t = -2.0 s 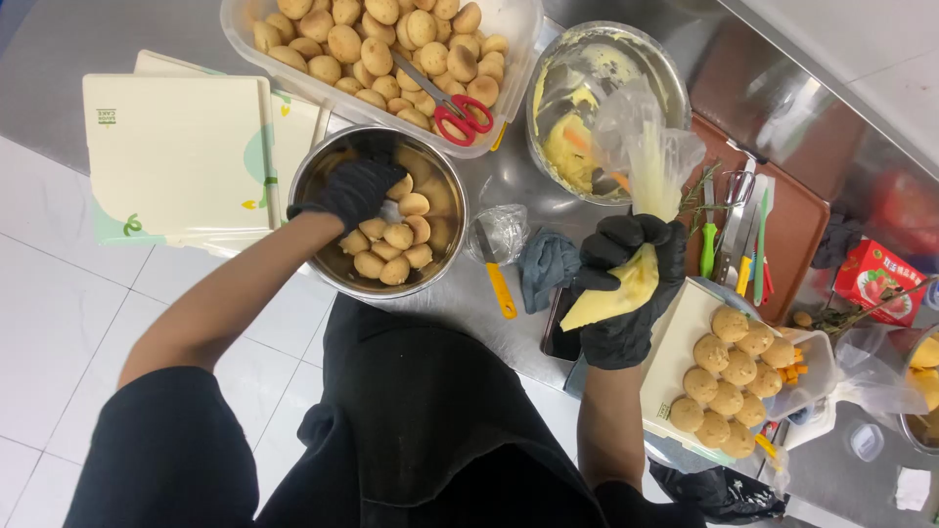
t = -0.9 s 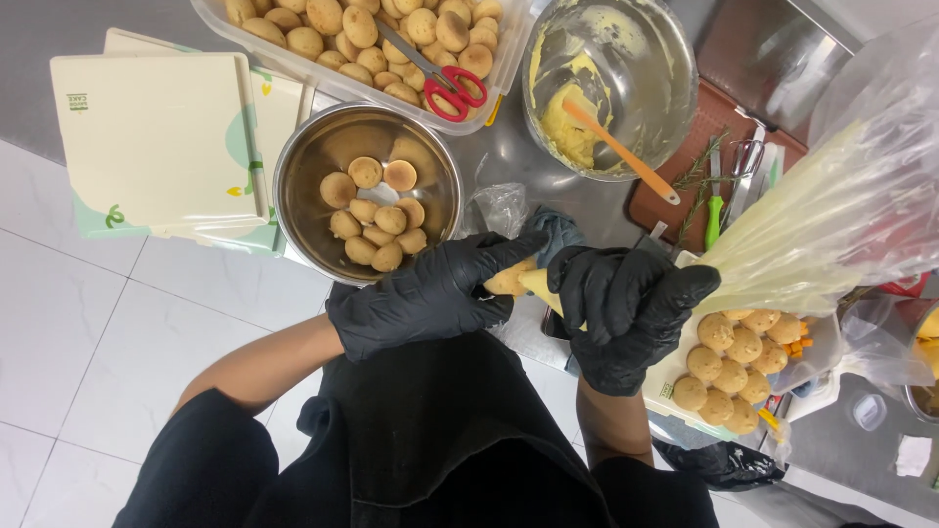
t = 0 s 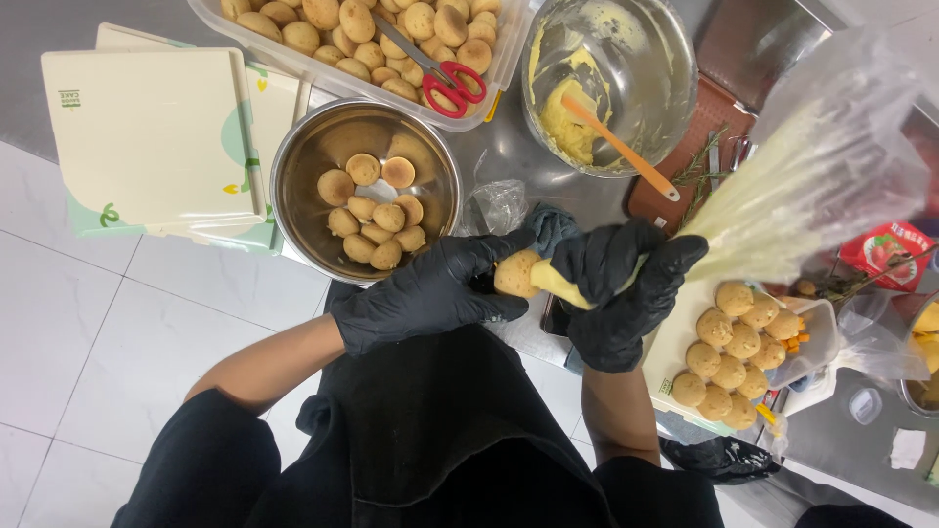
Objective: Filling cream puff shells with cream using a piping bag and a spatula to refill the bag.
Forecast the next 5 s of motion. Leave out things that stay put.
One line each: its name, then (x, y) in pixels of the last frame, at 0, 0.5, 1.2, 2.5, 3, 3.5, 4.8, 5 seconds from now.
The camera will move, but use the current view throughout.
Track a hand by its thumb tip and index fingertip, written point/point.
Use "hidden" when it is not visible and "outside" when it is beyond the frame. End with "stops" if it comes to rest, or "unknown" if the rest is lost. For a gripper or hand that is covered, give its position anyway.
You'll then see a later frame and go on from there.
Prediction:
clear piping bag of yellow cream: (690, 252) (654, 226) (650, 217) (628, 108) (599, 171) (591, 181) (405, 222) (353, 187)
round cream puff shell: (516, 274) (520, 269) (501, 258) hidden hidden hidden hidden hidden
left hand: (520, 310)/(534, 236) (525, 303)/(534, 227) (507, 299)/(524, 238) (559, 115)/(585, 120) (552, 146)/(578, 152) (559, 142)/(593, 152) (448, 170)/(464, 152) (390, 175)/(403, 155)
right hand: (696, 243)/(616, 294) (658, 224)/(596, 271) (652, 221)/(605, 257) (624, 253)/(663, 187) (622, 230)/(650, 203) (653, 233)/(642, 213) (530, 192)/(499, 201) (520, 177)/(493, 196)

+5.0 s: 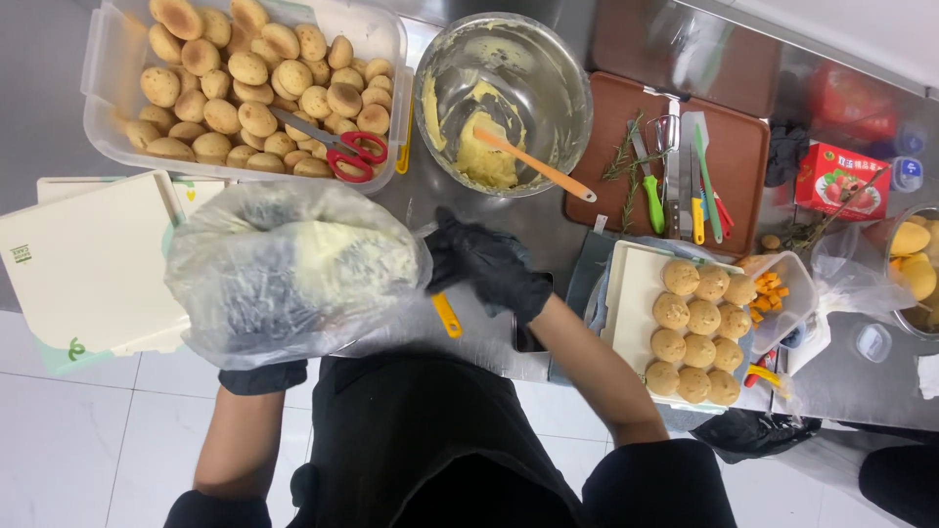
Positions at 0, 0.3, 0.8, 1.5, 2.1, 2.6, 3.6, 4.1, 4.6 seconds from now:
clear piping bag of yellow cream: (298, 274) (259, 232) (282, 222) (260, 238) (296, 231) (379, 205) (418, 208) (424, 194) (417, 220)
orange-handled spatula: (531, 161) (512, 162) (481, 139) (447, 126) (470, 182) (531, 105) (468, 136) (461, 242) (534, 186)
left hand: (327, 254)/(338, 232) (315, 223)/(319, 191) (294, 218)/(283, 180) (290, 220)/(285, 186) (336, 225)/(332, 192) (313, 247)/(315, 225) (447, 207)/(452, 194) (450, 236)/(452, 219) (455, 244)/(456, 222)
right hand: (446, 220)/(430, 243) (550, 187)/(565, 168) (510, 144)/(514, 157) (501, 148)/(505, 144) (494, 173)/(503, 171) (567, 116)/(563, 109) (507, 165)/(492, 165) (582, 265)/(549, 218) (643, 202)/(624, 177)

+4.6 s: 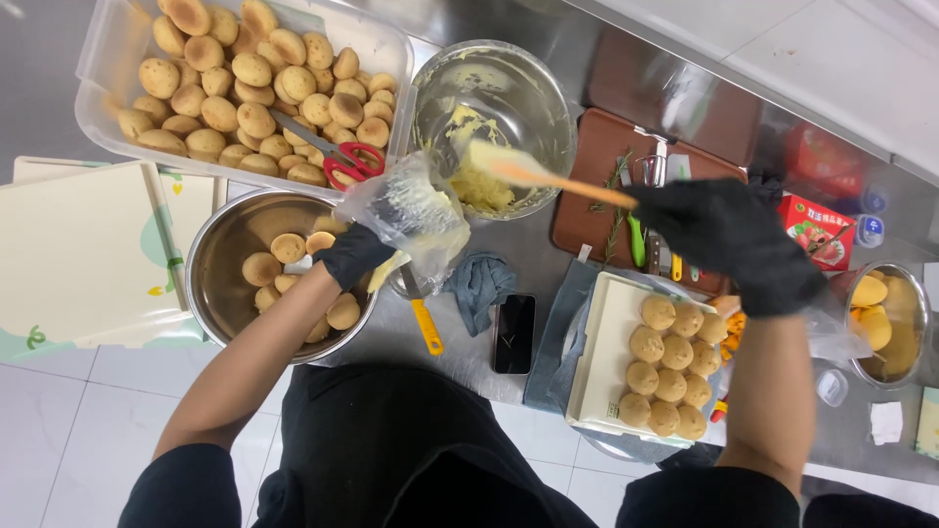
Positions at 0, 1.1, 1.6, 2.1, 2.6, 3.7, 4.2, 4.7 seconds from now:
clear piping bag of yellow cream: (414, 217) (417, 211) (435, 194) (412, 223) (423, 220) (425, 217) (428, 196) (340, 176)
orange-handled spatula: (565, 183) (484, 143) (498, 217) (560, 251) (551, 199) (499, 156) (507, 269) (553, 201)
left hand: (449, 246)/(452, 224) (449, 215)/(447, 196) (437, 213)/(446, 195) (423, 233)/(435, 210) (383, 164)/(436, 180) (426, 202)/(438, 194) (446, 236)/(448, 188) (325, 183)/(357, 161)
right hand: (641, 220)/(625, 194) (507, 178)/(499, 178) (565, 284)/(545, 240) (659, 297)/(628, 260) (566, 197)/(571, 194) (525, 199)/(515, 190) (566, 338)/(545, 289) (595, 250)/(594, 222)

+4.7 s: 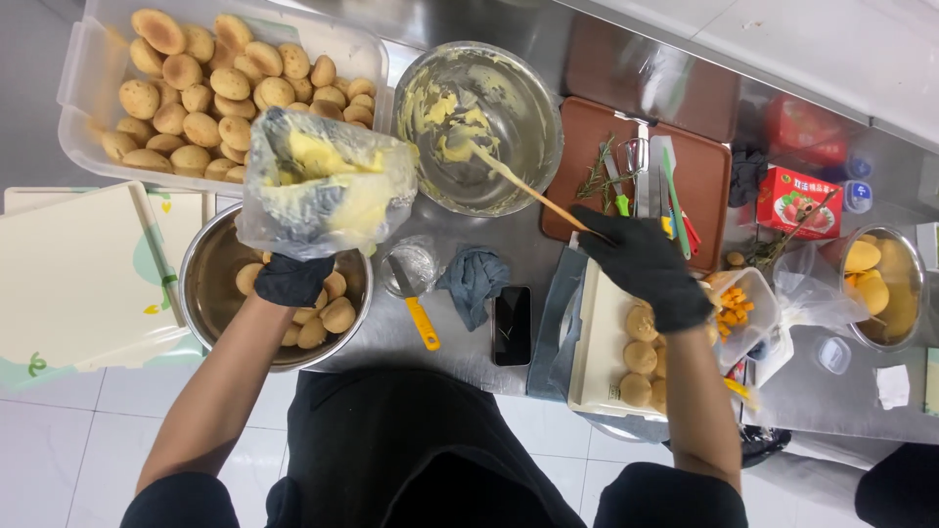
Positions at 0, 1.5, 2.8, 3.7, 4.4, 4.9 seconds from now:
clear piping bag of yellow cream: (326, 188) (512, 169) (568, 199) (579, 133) (583, 178) (627, 219)
orange-handled spatula: (536, 195) (487, 195) stops
round cream puff shell: (282, 263) (282, 263) (282, 263) (282, 263) (303, 262) (394, 270)
left hand: (311, 195)/(342, 172) (401, 124)/(430, 105) (493, 206)/(526, 166) (323, 230)/(313, 225) (314, 277)/(297, 251) (409, 294)/(409, 240)
right hand: (580, 240)/(578, 213) (677, 177)/(650, 136) (583, 162)/(553, 145) (583, 96)/(566, 113) (593, 148)/(573, 178) (651, 206)/(639, 193)

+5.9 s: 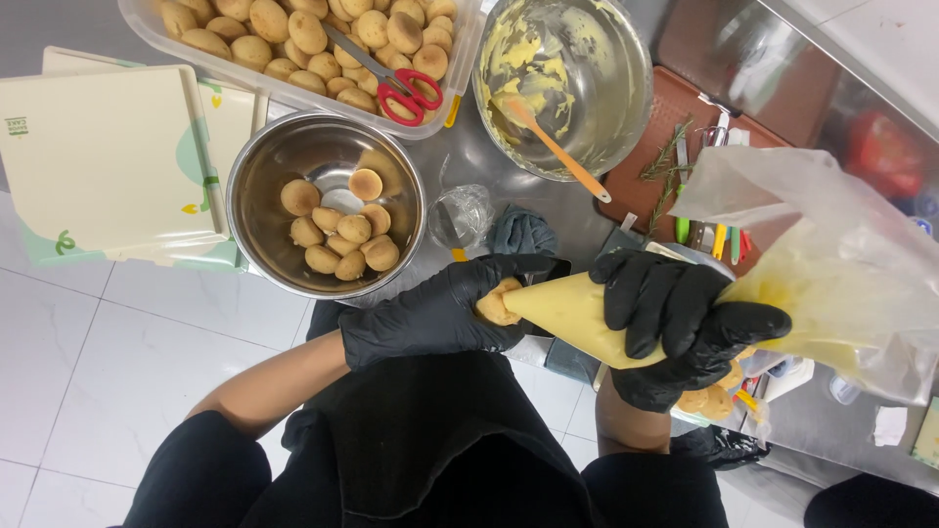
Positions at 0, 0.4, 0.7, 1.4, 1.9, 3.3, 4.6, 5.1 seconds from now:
clear piping bag of yellow cream: (704, 301) (698, 293) (699, 287) (688, 240) (637, 245) (659, 243) (704, 292) (678, 304)
round cream puff shell: (499, 302) (498, 296) (501, 294) (500, 279) (344, 189) (368, 179) stops
round cream puff shell: (301, 197) (301, 197) (301, 197) (301, 197) (301, 197) (301, 197) (484, 261) (502, 272)
left hand: (524, 336)/(551, 263) (516, 330)/(548, 252) (518, 324)/(551, 250) (496, 312)/(524, 246) (376, 216)/(372, 179) (384, 200)/(385, 160) (460, 232)/(499, 240) (492, 242)/(525, 276)
right hand: (789, 332)/(682, 348) (749, 295)/(651, 345) (760, 284)/(664, 339) (752, 231)/(734, 246) (690, 234)/(672, 230) (694, 220)/(678, 262) (778, 305)/(682, 340) (714, 320)/(625, 344)

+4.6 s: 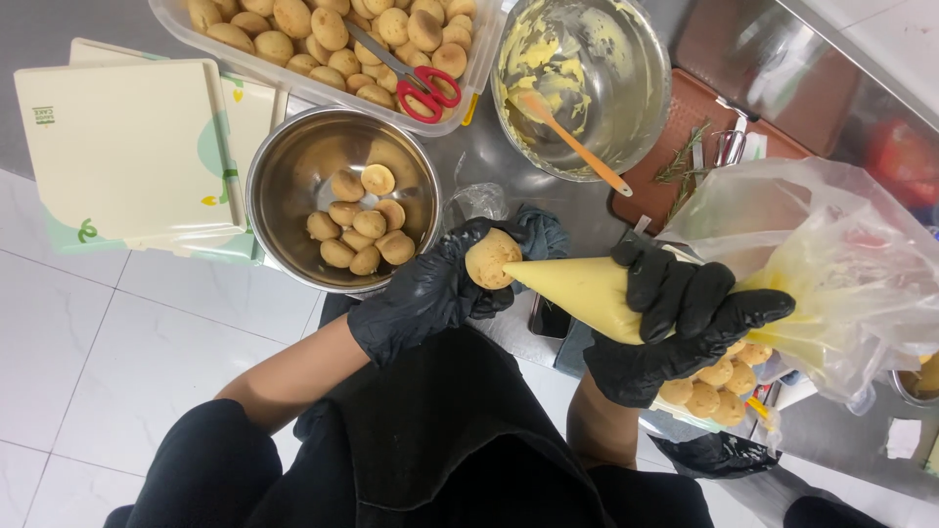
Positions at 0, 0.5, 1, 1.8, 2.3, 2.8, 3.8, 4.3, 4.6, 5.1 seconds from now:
clear piping bag of yellow cream: (712, 293) (685, 305) (701, 305) (711, 301) (731, 262) (670, 190) (696, 226) (704, 227) (696, 226) (693, 231)
round cream puff shell: (491, 260) (510, 270) (520, 266) (520, 261) (528, 263) (340, 172) (304, 182) stops
left hand: (466, 231)/(505, 240) (499, 242)/(531, 276) (503, 239)/(542, 263) (501, 230)/(542, 243) (504, 239)/(540, 231) (353, 189)/(345, 142) (368, 217)/(377, 178) (366, 189)/(357, 118) (384, 218)/(394, 154) (397, 264)/(431, 220)
right hand: (786, 306)/(689, 341) (721, 321)/(631, 345) (738, 322)/(649, 346) (751, 315)/(660, 346) (816, 253)/(736, 299) (680, 168)/(639, 165) (728, 210)/(694, 204) (740, 212)/(711, 219) (734, 211)/(704, 214) (736, 220)/(704, 226)

